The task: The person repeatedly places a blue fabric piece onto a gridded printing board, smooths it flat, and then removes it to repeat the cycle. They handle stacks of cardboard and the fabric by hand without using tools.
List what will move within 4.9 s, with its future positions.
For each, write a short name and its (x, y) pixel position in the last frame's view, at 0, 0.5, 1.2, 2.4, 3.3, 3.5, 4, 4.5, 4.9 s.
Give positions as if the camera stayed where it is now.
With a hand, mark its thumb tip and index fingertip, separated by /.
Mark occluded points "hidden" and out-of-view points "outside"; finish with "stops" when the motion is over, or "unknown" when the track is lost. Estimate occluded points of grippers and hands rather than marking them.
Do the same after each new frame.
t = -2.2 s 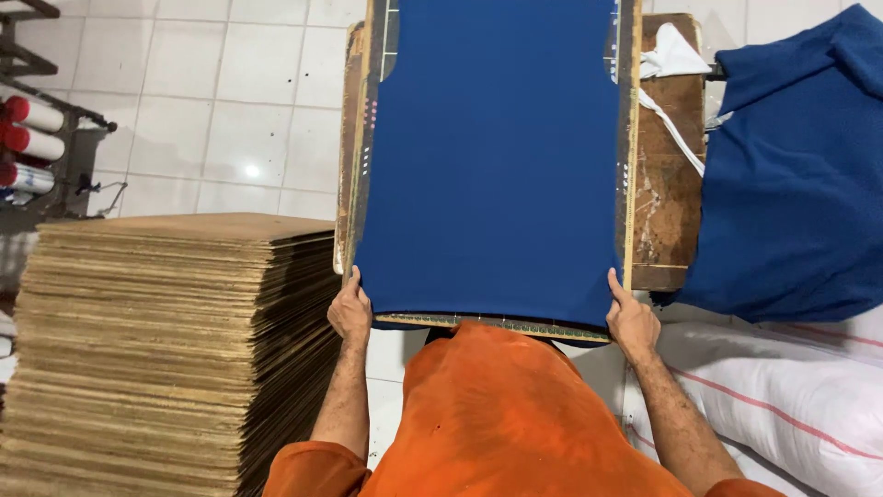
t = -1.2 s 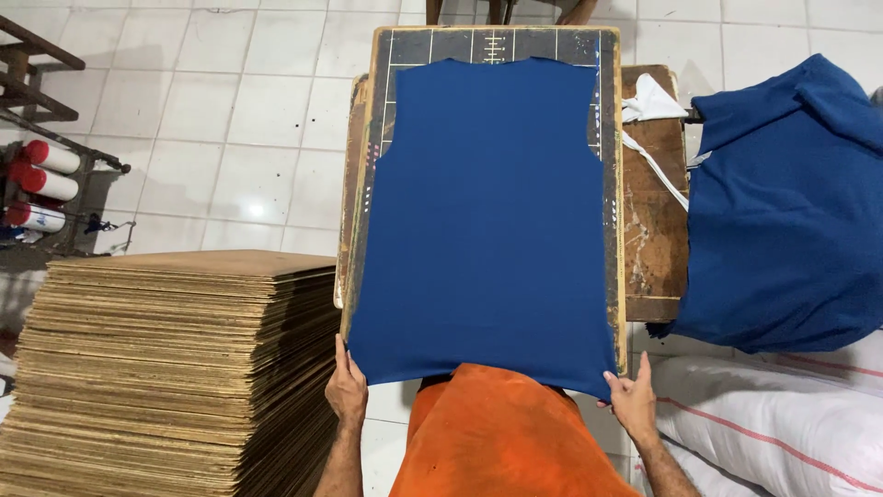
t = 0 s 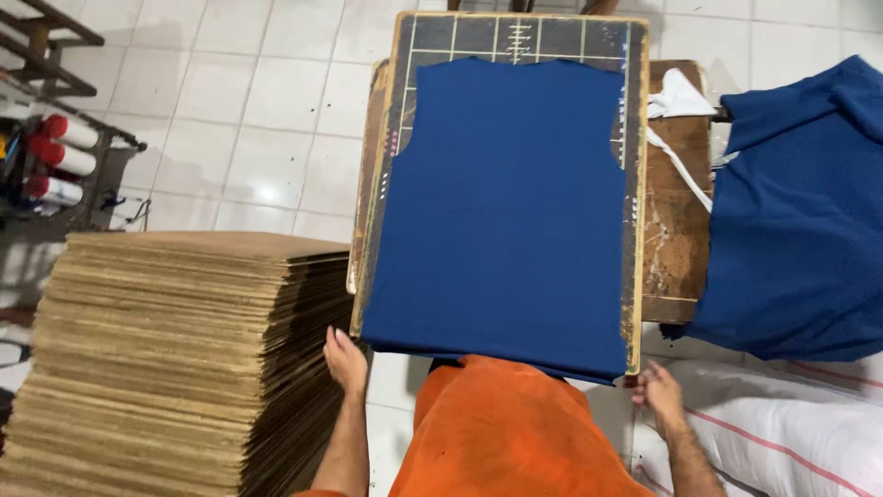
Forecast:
black gridded printing board: hidden hidden hidden hidden hidden hidden (165, 236) (216, 219) (129, 177)
left hand: (337, 332)/(328, 326) (348, 299)/(358, 309) (348, 298)/(361, 311) (347, 294)/(355, 309) (226, 410)/(171, 425) (230, 407)/(169, 420) (236, 406)/(179, 412) (234, 406)/(174, 410) (233, 398)/(178, 406)
right hand: (646, 372)/(649, 358) (651, 314)/(638, 330) (643, 320)/(622, 351) (642, 318)/(623, 342) (333, 295)/(337, 292) (281, 256)/(281, 254) (242, 248)/(246, 237) (269, 207)/(267, 202) (227, 169)/(224, 154)

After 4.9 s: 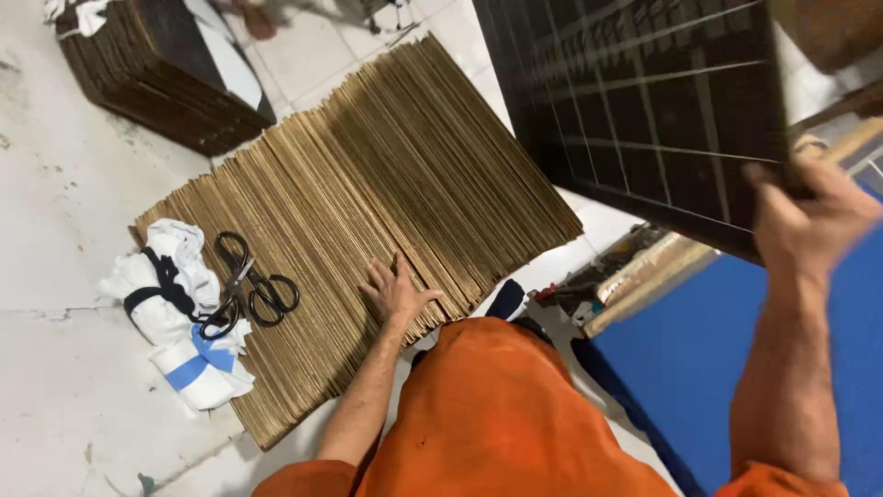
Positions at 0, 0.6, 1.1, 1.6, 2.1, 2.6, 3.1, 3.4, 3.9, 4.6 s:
black gridded printing board: (642, 90) (566, 184) (694, 316) (802, 361) (794, 358) (797, 356) (802, 354) (812, 353) (840, 360) (810, 367)
left hand: (448, 290)/(401, 252) (364, 281)/(366, 307) (488, 289)/(478, 296) (604, 281)/(589, 281) (596, 299)/(591, 273) (592, 291)/(573, 284) (590, 291)/(551, 309) (592, 290)/(550, 305) (593, 292)/(560, 286) (590, 412)/(554, 393)
right hand: (749, 174)/(768, 162) (872, 495)/(777, 434) outside outside outside outside outside outside outside outside

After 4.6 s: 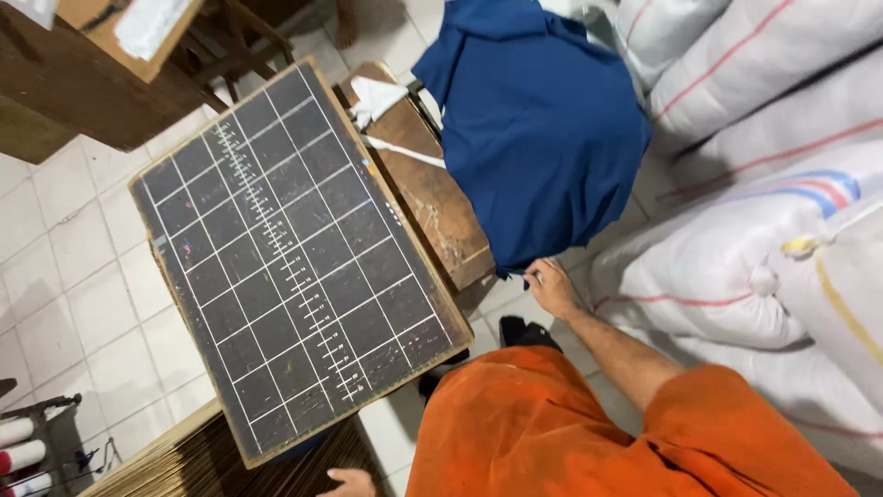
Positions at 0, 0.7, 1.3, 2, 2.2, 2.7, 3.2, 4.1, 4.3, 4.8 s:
blue fabric shirt panel: (538, 131) (537, 182) (542, 164) (740, 194) (641, 373) outside outside outside outside outside
right hand: (526, 275)/(528, 273) (525, 297)/(533, 288) (535, 252)/(543, 242) (670, 239)/(607, 223) (471, 405)/(464, 403) outside/(396, 487) outside outside outside/(416, 495) (434, 337)/(411, 265)

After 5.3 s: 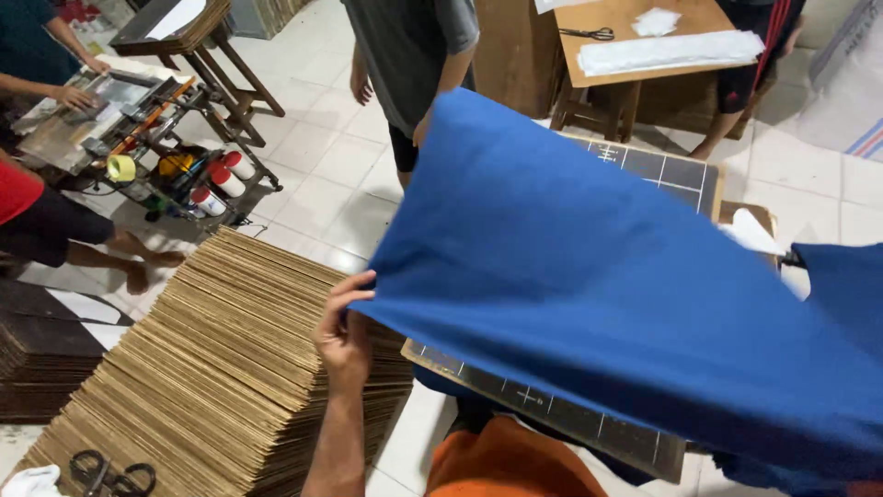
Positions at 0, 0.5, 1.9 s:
blue fabric shirt panel: (593, 276) (559, 293) (560, 287)
left hand: (360, 300)/(375, 298) (424, 335)/(426, 331) (419, 333)/(423, 344)
right hand: (830, 431)/(840, 411) (671, 422)/(680, 420) (672, 429)/(674, 431)

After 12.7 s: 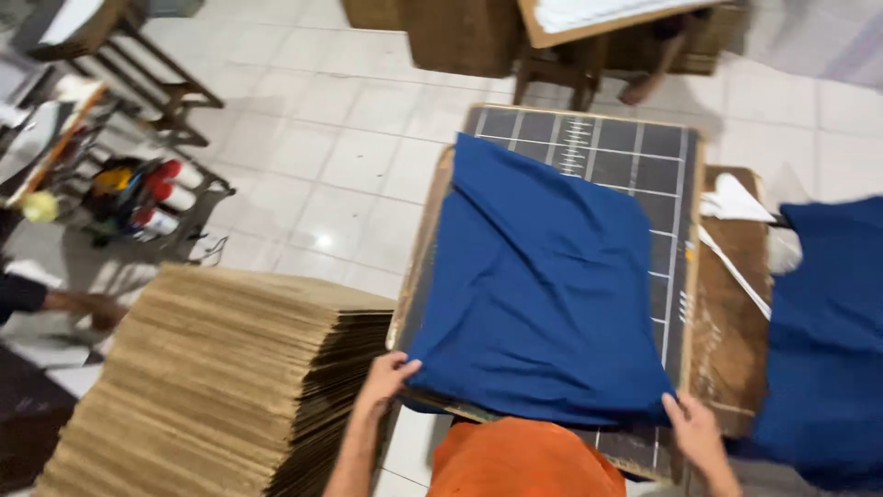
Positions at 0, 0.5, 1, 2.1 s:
blue fabric shirt panel: (538, 290) (585, 131) (617, 79) (573, 232)
left hand: (419, 364)/(410, 372) (399, 64)/(398, 80) (423, 75)/(425, 78) (425, 320)/(429, 298)
right hand: (664, 398)/(665, 393) (821, 110)/(841, 112) (868, 172)/(849, 155) (689, 399)/(682, 362)

